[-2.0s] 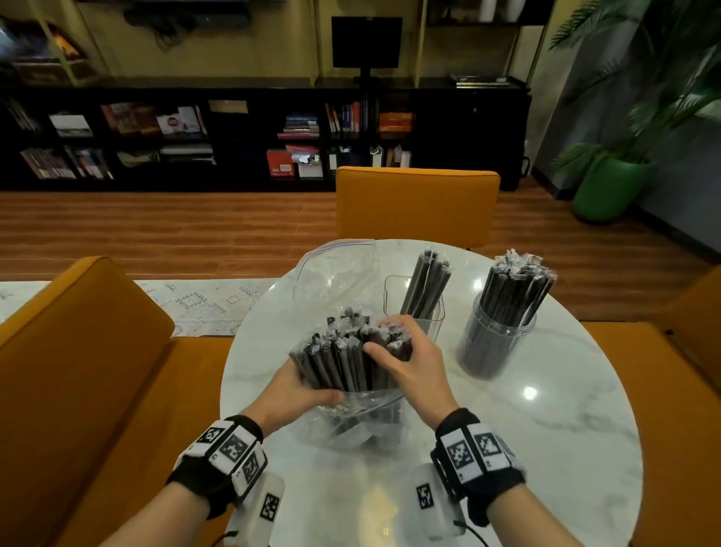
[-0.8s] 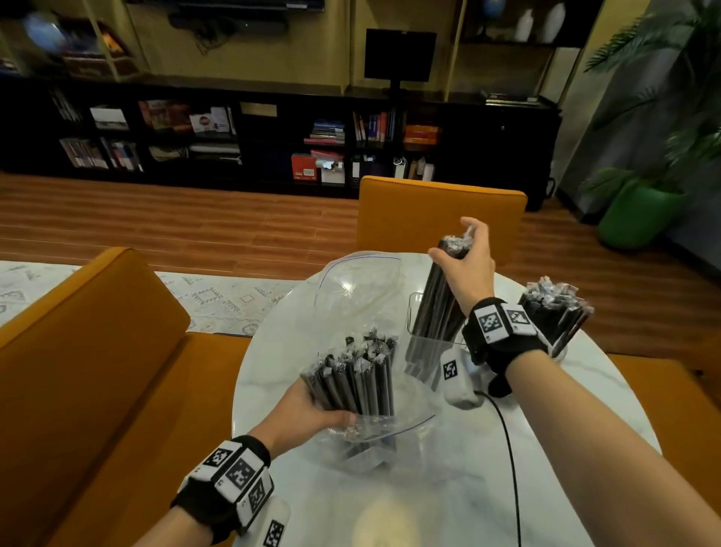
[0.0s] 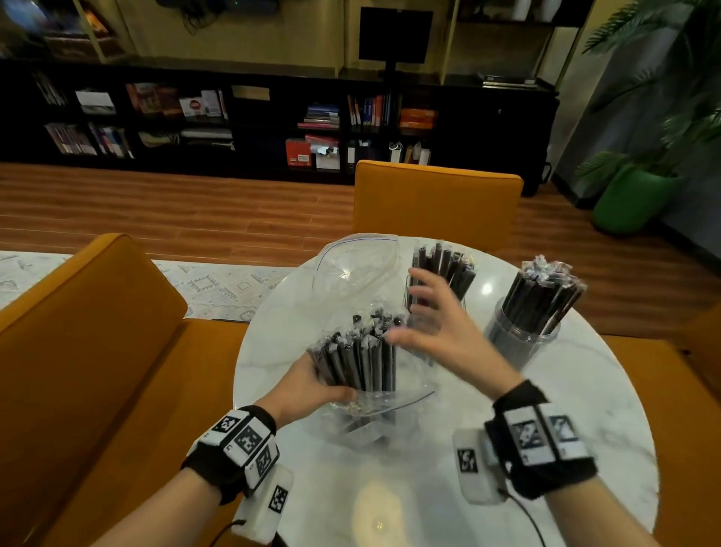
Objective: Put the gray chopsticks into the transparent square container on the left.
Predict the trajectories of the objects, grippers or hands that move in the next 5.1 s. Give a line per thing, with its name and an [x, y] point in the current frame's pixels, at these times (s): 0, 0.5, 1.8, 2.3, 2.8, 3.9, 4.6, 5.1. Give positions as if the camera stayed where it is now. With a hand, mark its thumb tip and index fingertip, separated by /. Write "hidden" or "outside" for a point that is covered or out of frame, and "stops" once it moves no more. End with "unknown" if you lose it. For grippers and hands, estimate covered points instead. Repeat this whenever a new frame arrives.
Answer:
bundle of gray wrapped chopsticks: [356, 361] [354, 364] [348, 370] [351, 367] [351, 369] [343, 362] [338, 377] [333, 378]
handful of gray wrapped chopsticks: hidden [411, 371] [434, 300] [431, 299] [431, 299] hidden hidden hidden
handful of gray wrapped chopsticks: hidden hidden hidden hidden hidden [384, 360] [482, 225] [434, 283]
left hand: [354, 397]/[358, 360] [356, 399]/[356, 367] [351, 402]/[356, 378] [353, 401]/[355, 375] [352, 403]/[354, 377] [356, 398]/[359, 364] [355, 404]/[353, 376] [351, 406]/[347, 378]
right hand: [385, 332]/[405, 269] [393, 333]/[403, 329] [442, 259]/[437, 261] [416, 286]/[424, 242] [403, 278]/[416, 245] [362, 351]/[367, 317] [478, 169]/[490, 157] [428, 233]/[429, 204]

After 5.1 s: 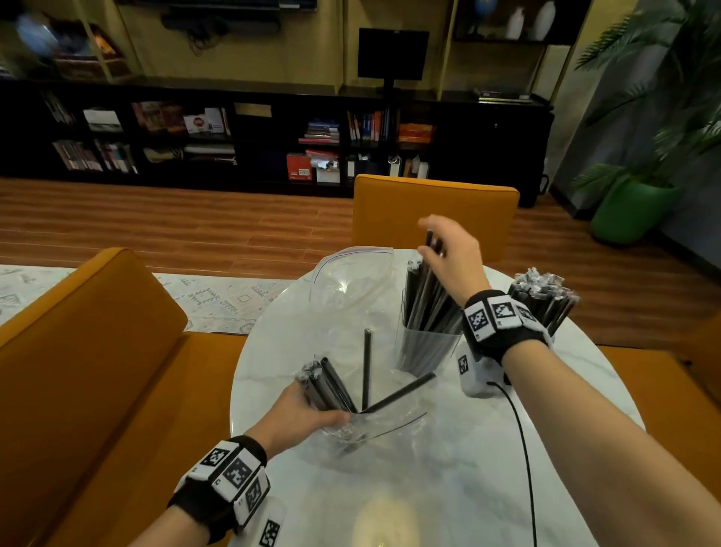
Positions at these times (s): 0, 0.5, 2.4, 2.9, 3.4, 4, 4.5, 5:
bundle of gray wrapped chopsticks: [330, 390] [331, 385] [448, 287] [457, 260] [432, 303] [432, 303] [427, 299] [420, 294]
clear plastic zip bag: [372, 429] [373, 424] [385, 388] [370, 399] stops
left hand: [347, 418]/[343, 391] [349, 410]/[342, 380] [325, 374]/[335, 368] [296, 359]/[302, 355] unknown
right hand: [421, 247]/[422, 219] [419, 255]/[408, 253] [425, 277]/[424, 278] [441, 240]/[457, 239] unknown

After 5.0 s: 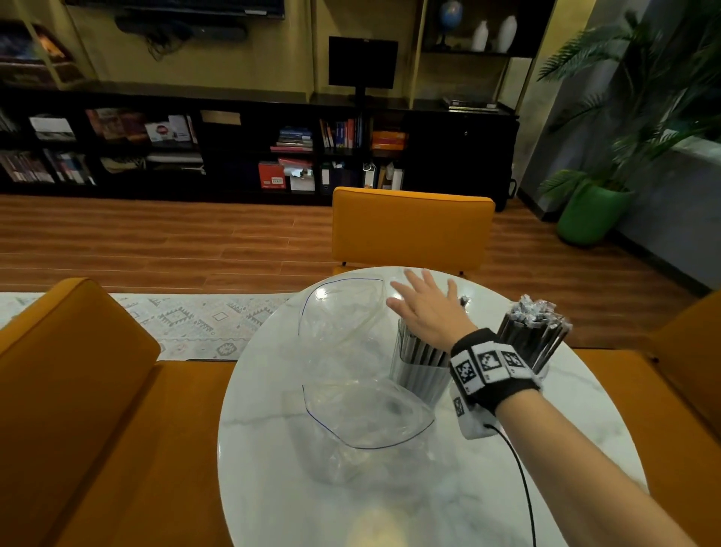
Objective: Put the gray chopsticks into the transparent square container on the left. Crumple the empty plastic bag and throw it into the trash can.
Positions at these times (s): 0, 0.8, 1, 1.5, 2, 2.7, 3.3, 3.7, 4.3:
clear plastic zip bag: [366, 430] [366, 430] [366, 430] [366, 430] [366, 430] [366, 430] [366, 430] [366, 430] [368, 412]
clear plastic zip bag: [341, 316] [341, 316] [341, 316] [341, 316] [366, 330] [464, 384] [400, 418] [374, 437] [362, 426]

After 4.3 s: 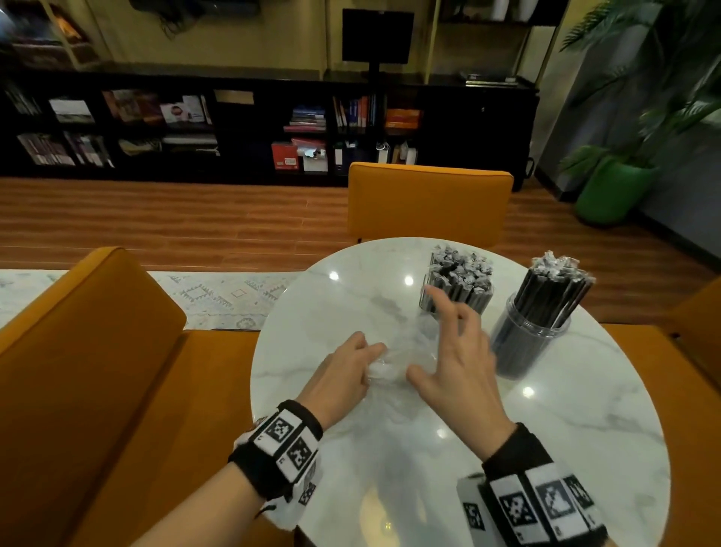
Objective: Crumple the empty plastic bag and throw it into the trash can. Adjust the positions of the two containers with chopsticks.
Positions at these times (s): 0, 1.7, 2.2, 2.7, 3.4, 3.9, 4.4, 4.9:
clear plastic zip bag: [392, 363] [521, 372] hidden hidden outside outside hidden hidden
clear plastic zip bag: [392, 363] [546, 366] hidden hidden outside outside hidden hidden
round clear container of chopsticks: [530, 334] [530, 334] [530, 334] [530, 334] [530, 334] [530, 334] [530, 334] [525, 318]
left hand: [368, 376]/[386, 368] [490, 333]/[491, 338] unknown
right hand: [410, 365]/[422, 296] [571, 393]/[554, 366] unknown

